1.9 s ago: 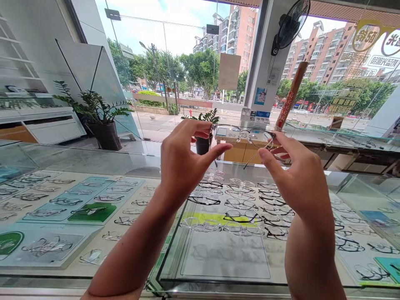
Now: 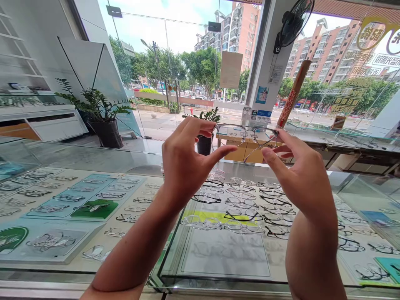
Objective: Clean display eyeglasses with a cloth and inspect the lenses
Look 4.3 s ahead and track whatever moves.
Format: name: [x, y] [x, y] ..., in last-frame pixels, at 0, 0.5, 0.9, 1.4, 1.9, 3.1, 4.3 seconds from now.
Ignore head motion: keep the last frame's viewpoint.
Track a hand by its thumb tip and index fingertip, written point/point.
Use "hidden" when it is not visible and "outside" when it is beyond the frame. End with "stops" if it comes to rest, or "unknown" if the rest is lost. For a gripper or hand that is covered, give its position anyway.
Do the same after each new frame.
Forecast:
thin metal-framed eyeglasses: [246, 133] [246, 133] [247, 132] [243, 132] [244, 133] [247, 126] [239, 125]
left hand: [240, 148]/[216, 131] [237, 146]/[215, 130] [236, 146]/[215, 130] [236, 144]/[214, 129] [238, 149]/[214, 129] [231, 141]/[211, 116] [234, 139]/[204, 110]
right hand: [262, 148]/[270, 131] [262, 146]/[270, 130] [263, 145]/[271, 130] [260, 147]/[268, 132] [259, 148]/[267, 132] [263, 141]/[276, 111] [279, 138]/[272, 116]

